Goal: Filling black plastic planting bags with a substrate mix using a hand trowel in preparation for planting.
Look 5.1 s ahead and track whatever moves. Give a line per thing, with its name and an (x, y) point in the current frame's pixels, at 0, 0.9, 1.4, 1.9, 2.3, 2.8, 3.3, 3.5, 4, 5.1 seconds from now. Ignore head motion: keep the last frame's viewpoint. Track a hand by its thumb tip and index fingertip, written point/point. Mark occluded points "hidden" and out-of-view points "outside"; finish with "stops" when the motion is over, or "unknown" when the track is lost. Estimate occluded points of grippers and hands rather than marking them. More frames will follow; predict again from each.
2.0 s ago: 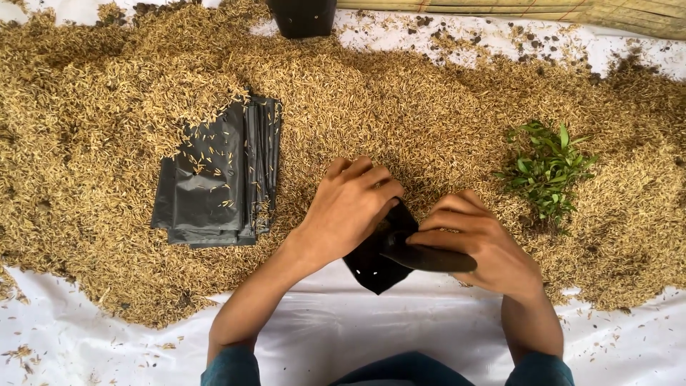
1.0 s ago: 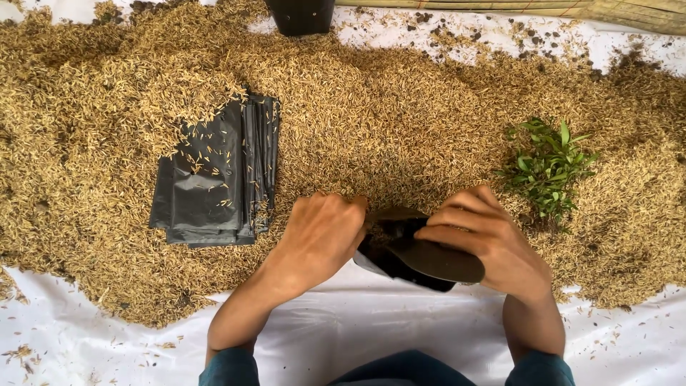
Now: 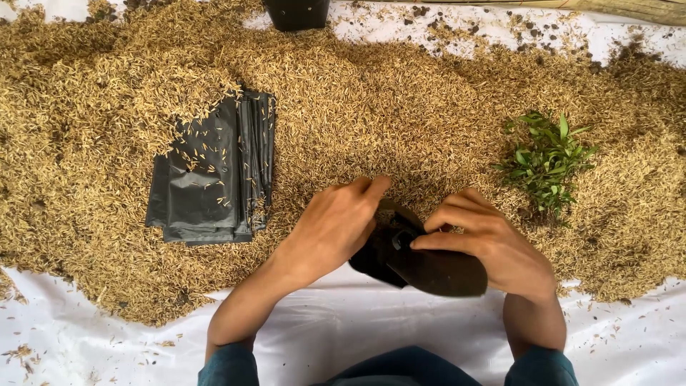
black plastic planting bag: (382, 247) (381, 243) (384, 245) (384, 231) (387, 220) (402, 227) (411, 233) (408, 229) (406, 231) (407, 242)
dark hand trowel: (431, 264) (421, 258) (427, 259) (423, 258) (391, 273) (480, 166) (477, 170) (451, 156) (449, 145) (468, 212)
left hand: (362, 212)/(380, 186) (347, 216)/(355, 207) (354, 214)/(368, 206) (362, 218)/(364, 213) (352, 208)/(349, 223) (340, 210)/(335, 218) (379, 242)/(383, 236) (377, 241)/(380, 226) (367, 228)/(368, 222) (370, 215)/(372, 215)
right hand: (431, 264)/(416, 247) (422, 257)/(412, 237) (427, 263)/(417, 247) (429, 254)/(416, 238) (419, 241)/(410, 241) (510, 191)/(523, 158) (503, 180)/(504, 170) (468, 175)/(468, 157) (469, 164)/(466, 138) (502, 228)/(498, 204)

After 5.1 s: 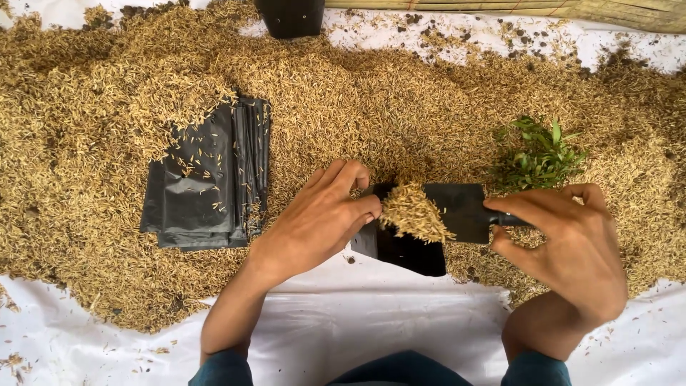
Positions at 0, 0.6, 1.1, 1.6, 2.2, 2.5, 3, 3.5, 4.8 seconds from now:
black plastic planting bag: (403, 242) (403, 236) (397, 227) stops
dark hand trowel: (463, 212) (449, 210) (498, 126) (435, 128) (420, 125) (421, 126) (428, 123) (450, 153) (467, 135)
left hand: (366, 215)/(368, 215) (356, 213)/(355, 215) (350, 215)/(348, 214) (349, 212)/(349, 212) (350, 211)/(356, 212) (351, 211)/(355, 212) (347, 211)/(357, 211) (353, 222)/(350, 225) (378, 222)/(367, 209)
right hand: (497, 228)/(492, 203) (481, 216)/(479, 215) (526, 139)/(533, 123) (461, 140)/(460, 125) (439, 144)/(437, 132) (453, 140)/(441, 131) (465, 140)/(448, 128) (488, 173)/(477, 148) (464, 187)/(461, 148)

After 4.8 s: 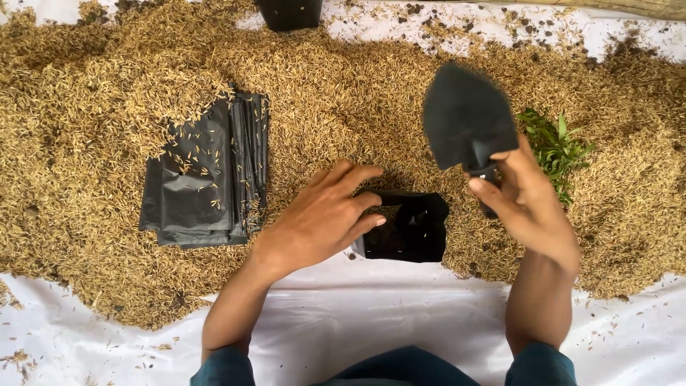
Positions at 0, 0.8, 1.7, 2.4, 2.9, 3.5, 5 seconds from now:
black plastic planting bag: (402, 226) (391, 229) (386, 243) (389, 235) (381, 227) (389, 237) (381, 233)
dark hand trowel: (472, 131) (479, 220) (409, 240) (420, 240) (409, 256) (430, 232) (401, 251)
left hand: (380, 220)/(369, 206) (342, 231)/(373, 192) (354, 238)/(367, 194) (353, 255)/(364, 249) (334, 251)/(342, 252) (347, 259)/(352, 243) (344, 227)/(357, 209)
right hand: (468, 185)/(465, 144) (454, 217)/(439, 218) (396, 236)/(388, 224) (408, 240)/(402, 232) (393, 253)/(381, 240) (416, 234)/(409, 219) (393, 242)/(383, 230)

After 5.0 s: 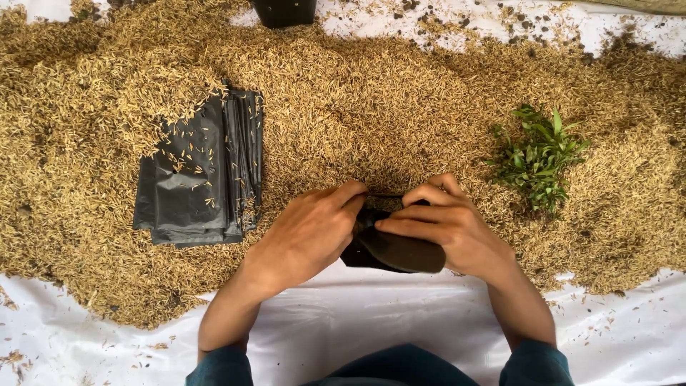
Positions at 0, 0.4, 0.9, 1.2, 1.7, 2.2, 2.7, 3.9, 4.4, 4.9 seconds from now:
black plastic planting bag: (379, 231) (379, 225) (378, 227) (381, 228) (384, 231) (379, 226) (382, 218) (380, 200) (378, 196) (375, 203)
dark hand trowel: (399, 249) (405, 260) (414, 254) (415, 243) (434, 241) (415, 246) (413, 257) (409, 218) (409, 216) (406, 239)
left hand: (341, 224)/(354, 206) (348, 221)/(355, 202) (341, 217)/(352, 202) (335, 221)/(354, 207) (358, 213)/(361, 202) (350, 206)/(361, 186) (364, 202)/(376, 177) (368, 222)/(335, 162) (361, 210)/(334, 163) (364, 238)/(359, 229)
right hand: (391, 240)/(381, 227) (391, 253)/(375, 239) (403, 252)/(393, 241) (409, 241)/(401, 226) (419, 238)/(414, 216) (406, 233)/(397, 219) (410, 254)/(395, 235) (401, 221)/(401, 214) (396, 217)/(397, 209) (397, 235)/(391, 223)

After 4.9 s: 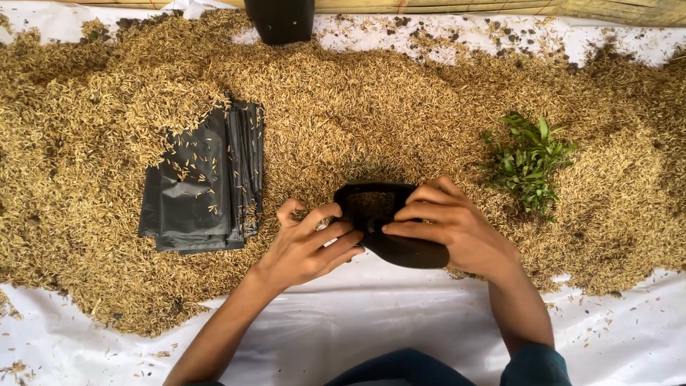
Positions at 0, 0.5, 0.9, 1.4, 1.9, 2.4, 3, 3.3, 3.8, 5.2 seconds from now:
dark hand trowel: (403, 248) (400, 236) (473, 211) (470, 34) (427, 51) (446, 67) (455, 77) (464, 84) (433, 195) (448, 78)
left hand: (363, 247)/(358, 240) (369, 256)/(359, 251) (363, 256)/(355, 221) (364, 209)/(346, 180) (364, 207)/(346, 181) (360, 207)/(341, 181) (358, 218)/(347, 197) (339, 246)/(343, 241) (345, 242)/(348, 240) (335, 240)/(340, 224)
right hand: (395, 244)/(388, 233) (394, 234)/(390, 225) (450, 212)/(431, 210) (516, 59)/(508, 29) (447, 65)/(437, 66) (482, 77)/(470, 58) (491, 75)/(484, 73) (507, 85)/(503, 88) (481, 181)/(471, 180) (473, 80)/(469, 74)

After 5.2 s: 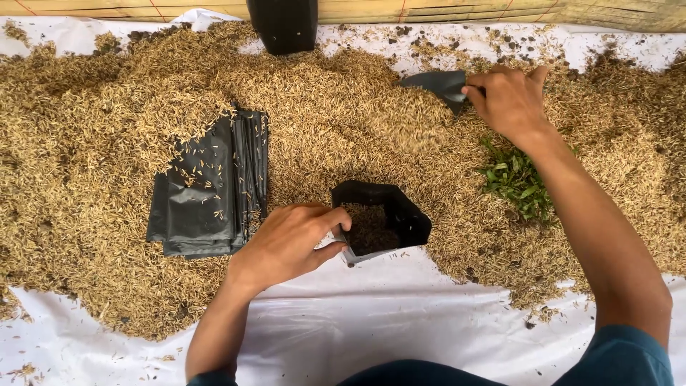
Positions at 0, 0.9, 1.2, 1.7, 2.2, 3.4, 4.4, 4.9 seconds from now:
dark hand trowel: (443, 87) (440, 165) (401, 201) (434, 192) (487, 216) (401, 241) (416, 252) (415, 248)
left hand: (335, 242)/(339, 227) (340, 234)/(336, 233) (339, 235)/(340, 232) (347, 241)/(341, 234) (347, 193)/(362, 186) (357, 197)/(371, 190) (334, 277)/(346, 276) (328, 256)/(351, 249)
right hand: (466, 89)/(463, 84) (478, 155)/(471, 152) (427, 193)/(430, 185) (470, 184)/(477, 169) (446, 210)/(435, 209) (382, 226)/(384, 225) (393, 241)/(391, 240) (396, 243)/(400, 242)

